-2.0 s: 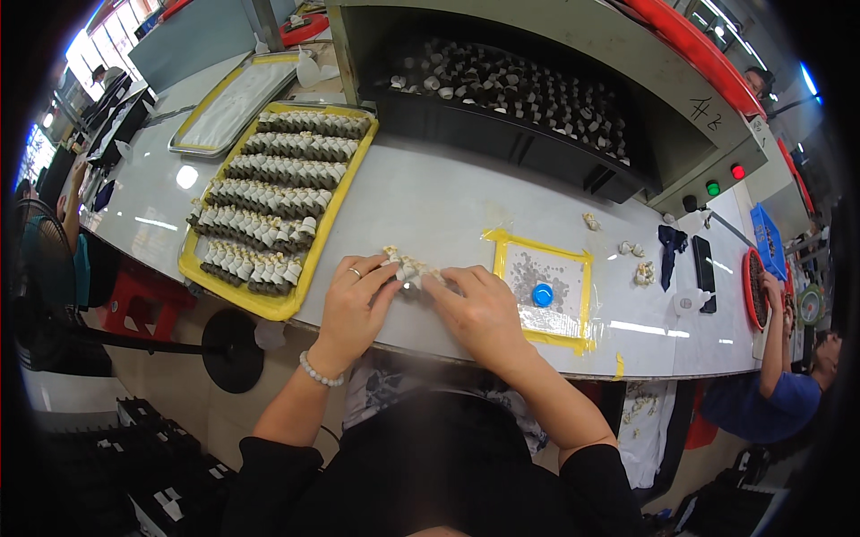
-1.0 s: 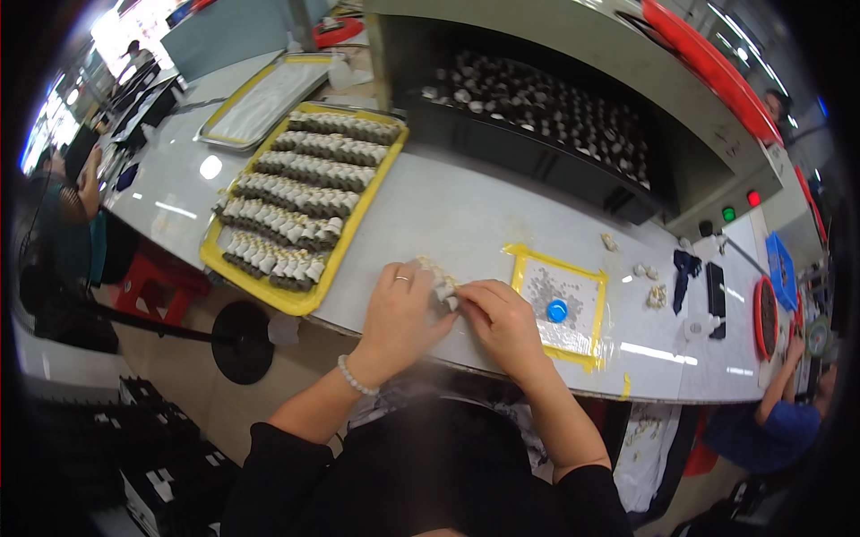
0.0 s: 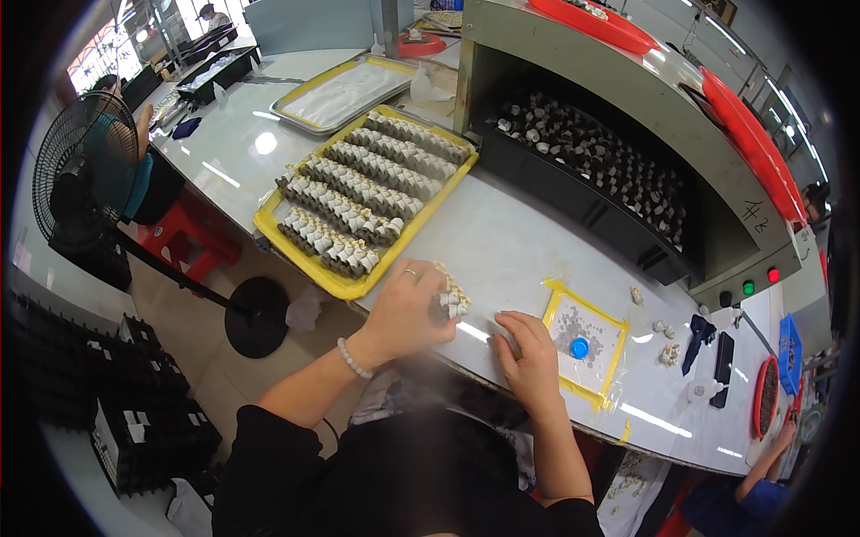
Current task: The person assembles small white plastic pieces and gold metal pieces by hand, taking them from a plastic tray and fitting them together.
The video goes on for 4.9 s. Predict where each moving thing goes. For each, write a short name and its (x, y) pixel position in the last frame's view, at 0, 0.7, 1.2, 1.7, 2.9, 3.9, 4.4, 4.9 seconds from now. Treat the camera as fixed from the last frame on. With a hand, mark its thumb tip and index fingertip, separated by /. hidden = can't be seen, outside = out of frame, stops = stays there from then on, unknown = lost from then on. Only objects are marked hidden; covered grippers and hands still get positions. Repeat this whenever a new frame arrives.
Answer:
bunch of white and gold figurines: (450, 295) (264, 212) (269, 211) (267, 201) (269, 204) hidden hidden hidden
yellow tray with rows of figurines: (368, 196) (368, 196) (368, 196) (368, 196) (368, 196) (241, 238) (210, 172) (223, 144)
left hand: (449, 319)/(442, 290) (272, 220)/(257, 203) (276, 214)/(269, 203) (274, 202)/(267, 188) (257, 243)/(271, 254) (177, 296)/(189, 289) (165, 218)/(175, 213) (178, 189)/(188, 189)
right hand: (499, 337)/(501, 320) (497, 341)/(498, 327) (497, 341)/(498, 328) (495, 343)/(497, 329) (496, 343)/(496, 330) (500, 342)/(501, 330) (496, 371)/(497, 353) (497, 377)/(492, 356)

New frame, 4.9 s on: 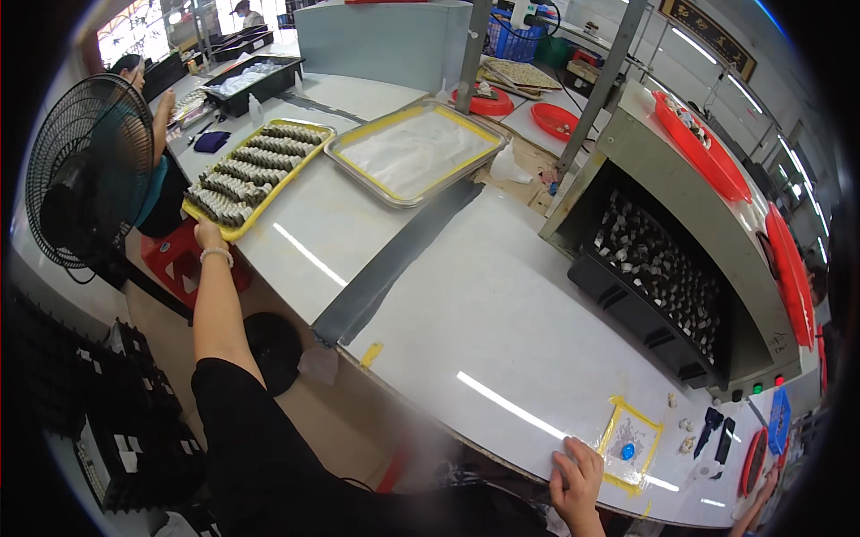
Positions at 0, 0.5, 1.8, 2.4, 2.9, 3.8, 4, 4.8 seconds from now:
yellow tray with rows of figurines: (257, 173) (275, 150) stops
empty lined metal tray with yellow tape: (417, 150) (417, 150) (409, 135) (385, 267) (454, 328) (475, 312) (516, 320) (516, 320)
left hand: (197, 214)/(209, 215) (321, 151)/(311, 179) (343, 135)/(343, 138) (247, 306)/(258, 299) (340, 362)/(347, 356) (366, 372)/(351, 410) (432, 417)/(402, 432) (623, 265)/(604, 230)
right hand: (556, 475)/(557, 459) (557, 474)/(559, 456) (548, 465)/(551, 454) (545, 467)/(548, 458) (543, 470)/(548, 461) (583, 496)/(588, 488) (618, 488)/(624, 479) (688, 326)/(702, 303)

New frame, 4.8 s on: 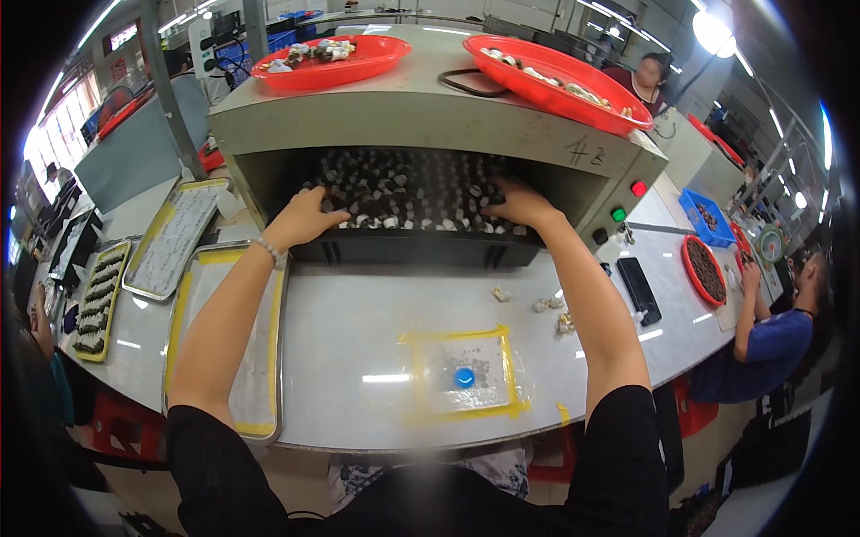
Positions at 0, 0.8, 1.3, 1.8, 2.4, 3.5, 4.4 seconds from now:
handful of white and dark pieces: hidden hidden (390, 203) (405, 211) (403, 210) (397, 211) (379, 210)
left hand: (347, 213)/(323, 195) (383, 219)/(373, 169) (374, 234)/(372, 191) (365, 240)/(372, 186) (389, 234)/(397, 196) (385, 236)/(398, 207) (379, 233)/(375, 206)
right hand: (486, 212)/(494, 180) (371, 187)/(378, 164) (409, 219)/(407, 185) (441, 240)/(447, 197) (408, 238)/(403, 201) (398, 239)/(399, 202) (382, 228)/(378, 198)

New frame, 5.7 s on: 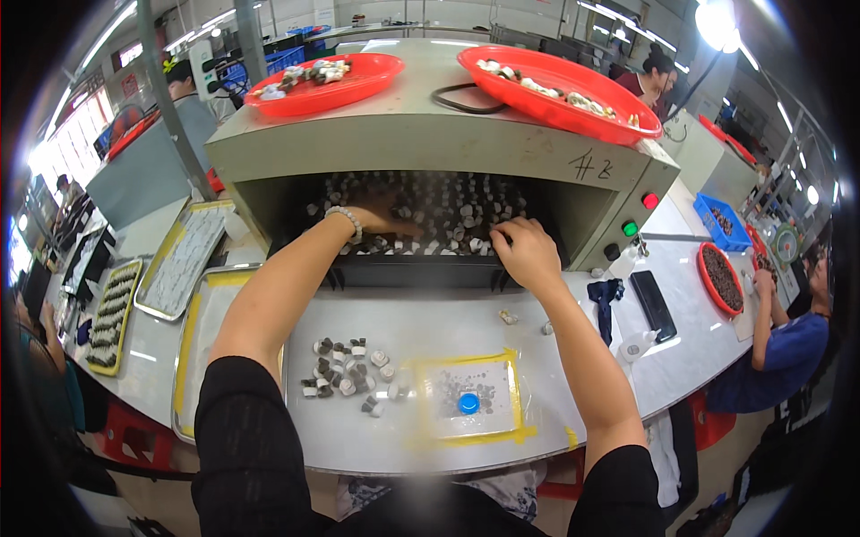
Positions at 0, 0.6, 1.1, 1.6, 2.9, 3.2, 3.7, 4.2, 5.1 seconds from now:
left hand: (418, 233)/(397, 186) (421, 226)/(422, 202) (420, 227)/(424, 207) (439, 232)/(439, 214) (372, 369)/(384, 347) (367, 394)/(372, 367) (394, 451)/(368, 391) (383, 435)/(359, 381) (366, 422)/(352, 378)
right hand: (497, 235)/(499, 230) (496, 235)/(499, 239) (495, 235)/(498, 240) (494, 235)/(498, 242) (504, 229)/(506, 236) (517, 233)/(513, 228) (671, 406)/(671, 398) (621, 481)/(623, 487) (626, 430)/(628, 429)

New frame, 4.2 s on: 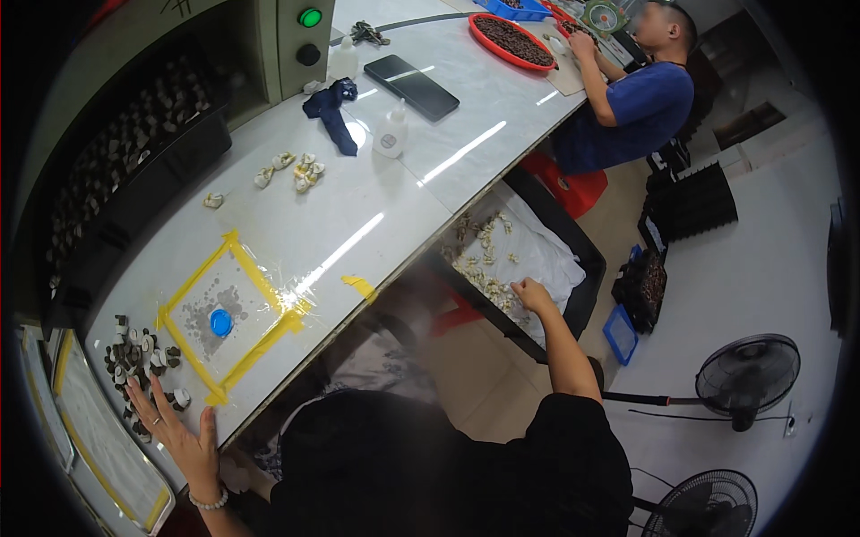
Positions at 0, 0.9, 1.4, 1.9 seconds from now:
left hand: (208, 407)/(149, 376) (192, 405)/(147, 378) (186, 408)/(145, 382) (184, 407)/(150, 381)
right hand: (510, 281)/(520, 285) (479, 230)/(482, 228) (497, 228)/(498, 217) (473, 181)/(477, 174)

